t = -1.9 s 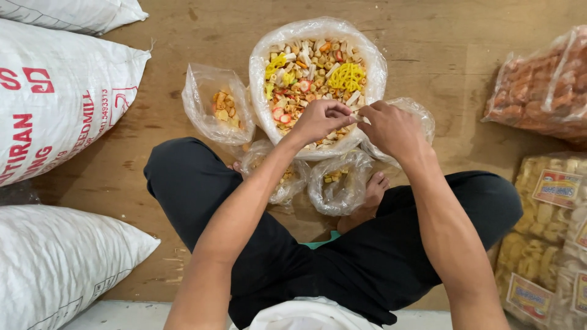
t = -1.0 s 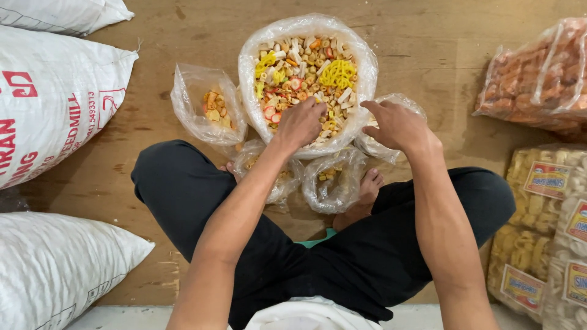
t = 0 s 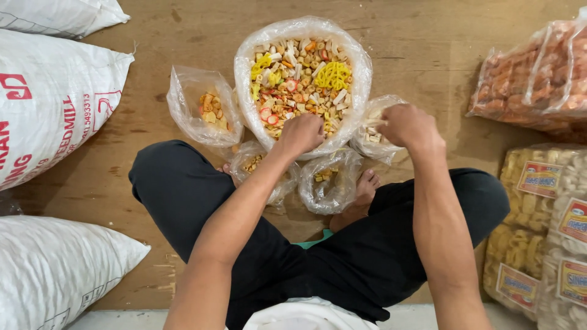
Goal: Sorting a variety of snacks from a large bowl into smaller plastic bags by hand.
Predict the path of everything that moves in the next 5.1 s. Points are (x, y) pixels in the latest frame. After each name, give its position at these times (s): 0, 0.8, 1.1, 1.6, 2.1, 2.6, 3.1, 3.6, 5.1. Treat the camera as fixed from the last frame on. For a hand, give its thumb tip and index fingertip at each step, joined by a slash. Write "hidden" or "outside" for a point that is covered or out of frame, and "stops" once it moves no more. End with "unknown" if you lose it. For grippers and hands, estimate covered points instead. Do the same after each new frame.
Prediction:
left hand: (319, 139)/(318, 138) (336, 124)/(332, 118) (331, 116)/(331, 109) (294, 147)/(295, 142) (279, 146)/(279, 143) (312, 119)/(306, 103) (322, 105)/(319, 94) (322, 104)/(319, 97) (339, 137)/(331, 132)
right hand: (378, 133)/(382, 127) (345, 124)/(340, 111) (383, 122)/(382, 116) (341, 107)/(336, 100) (340, 106)/(339, 104) (315, 105)/(319, 96) (329, 91)/(330, 84) (344, 99)/(351, 92) (339, 132)/(333, 121)

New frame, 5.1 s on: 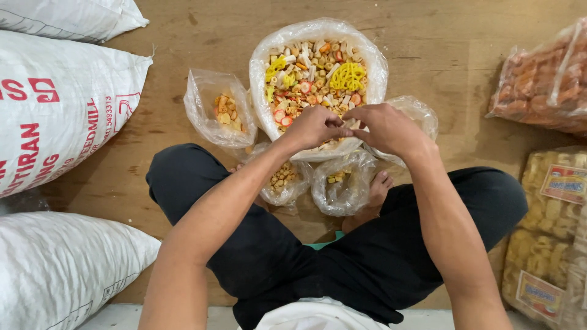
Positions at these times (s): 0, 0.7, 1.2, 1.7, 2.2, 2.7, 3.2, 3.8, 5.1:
left hand: (351, 137)/(344, 132) (269, 92)/(270, 87) (283, 97)/(285, 94) (342, 119)/(334, 108) (312, 135)/(311, 119) (297, 140)/(295, 126) (339, 117)/(327, 103) (292, 159)/(290, 144) (339, 124)/(339, 96)
right hand: (351, 132)/(346, 121) (395, 130)/(395, 109) (363, 142)/(358, 128) (339, 125)/(337, 110) (402, 119)/(404, 103) (356, 118)/(359, 117) (336, 98)/(335, 96) (349, 124)/(350, 123) (340, 120)/(334, 106)

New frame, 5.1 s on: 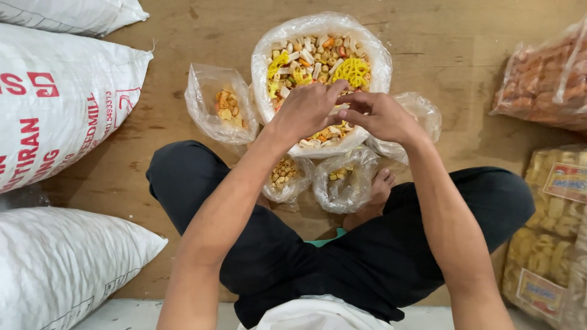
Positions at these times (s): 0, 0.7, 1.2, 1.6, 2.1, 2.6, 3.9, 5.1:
white snack stick: (340, 109) (381, 104) hidden hidden hidden hidden hidden hidden
left hand: (341, 121)/(342, 92) (304, 115)/(304, 97) (288, 134)/(288, 114) (280, 139)/(282, 122) (281, 127)/(282, 110) (305, 110)/(303, 97) (275, 149)/(272, 135) (309, 111)/(307, 105)
right hand: (343, 116)/(337, 103) (380, 113)/(378, 103) (337, 111)/(327, 96) (333, 104)/(315, 83) (333, 101)/(330, 98) (299, 102)/(303, 84) (350, 110)/(349, 108) (319, 110)/(313, 106)

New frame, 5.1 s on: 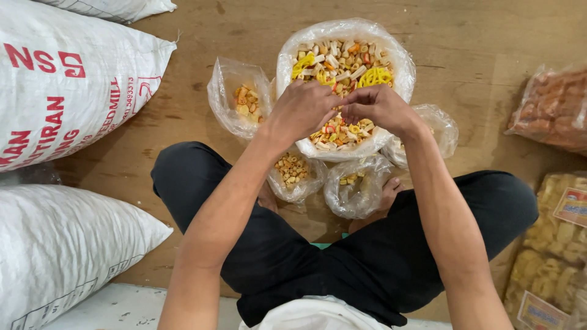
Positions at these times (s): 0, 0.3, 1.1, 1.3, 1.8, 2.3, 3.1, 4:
left hand: (333, 114)/(331, 108) (304, 137)/(302, 132) (329, 122)/(330, 110) (325, 118)/(322, 117) (279, 159)/(276, 149) (284, 137)/(282, 127) (292, 145)/(289, 143) (299, 124)/(292, 121)
right hand: (346, 113)/(340, 110) (356, 124)/(354, 117) (336, 117)/(335, 113) (329, 117)/(324, 111) (316, 117)/(308, 110) (307, 114)/(312, 109) (310, 110)/(309, 104) (312, 130)/(312, 124)

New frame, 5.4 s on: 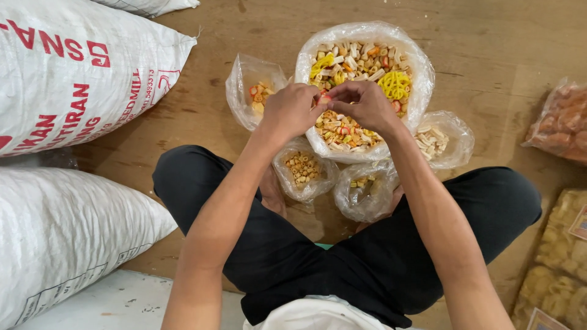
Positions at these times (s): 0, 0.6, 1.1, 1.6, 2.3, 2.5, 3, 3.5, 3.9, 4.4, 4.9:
round red-rimmed cracker: (324, 97) (282, 93) (253, 91) stops
round red-rimmed cracker: (326, 99) hidden hidden hidden (266, 111) stops
yellowish square snack: hidden hidden hidden hidden hidden (367, 110) (371, 191) hidden hidden hidden hidden
pale flat chip: hidden hidden hidden hidden hidden hidden hidden (365, 125) (359, 115) (343, 98) hidden
white snack stick: hidden hidden hidden hidden hidden hidden hidden hidden (372, 118) (373, 119) (395, 120)
left hand: (323, 110)/(317, 107) (274, 98)/(265, 94) (302, 139)/(297, 125) (300, 138)/(297, 127) (313, 128)/(316, 125) (313, 125)/(315, 128) (321, 130)/(318, 127) (356, 123)/(358, 123) (360, 118)/(367, 112) (328, 94)/(341, 91) (303, 108)/(314, 86)
right hand: (328, 110)/(327, 97) (354, 94)/(355, 89) (365, 94)/(364, 85) (368, 95)/(363, 81) (355, 104)/(362, 91) (357, 115)/(364, 103) (376, 200)/(372, 188) (376, 135)/(384, 110) (374, 125)/(375, 114) (369, 126)/(373, 108) (386, 126)/(387, 117)

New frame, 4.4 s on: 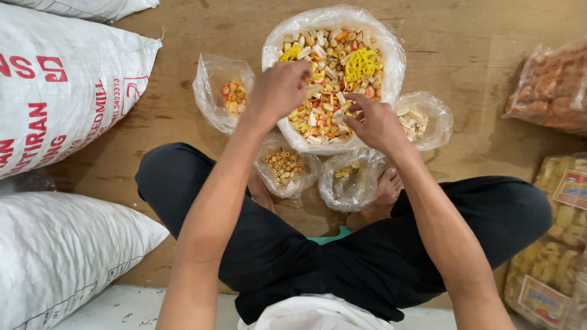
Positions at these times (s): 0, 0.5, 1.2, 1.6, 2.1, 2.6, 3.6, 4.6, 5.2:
white snack stick: (346, 108) (371, 106) hidden hidden hidden hidden hidden hidden hidden
left hand: (297, 87)/(310, 83) (274, 105)/(282, 80) (293, 131)/(301, 122) (294, 131)/(301, 124) (294, 132)/(299, 124) (294, 125)/(302, 120) (346, 139)/(352, 126) (343, 131)/(345, 129) (347, 109)/(349, 104)
right hand: (342, 116)/(345, 97) (362, 113)/(363, 103) (365, 104)/(369, 87) (365, 106)/(365, 89) (367, 104)/(370, 97) (345, 118)/(363, 109) (354, 129)/(353, 121) (378, 122)/(374, 108) (424, 117)/(428, 103)

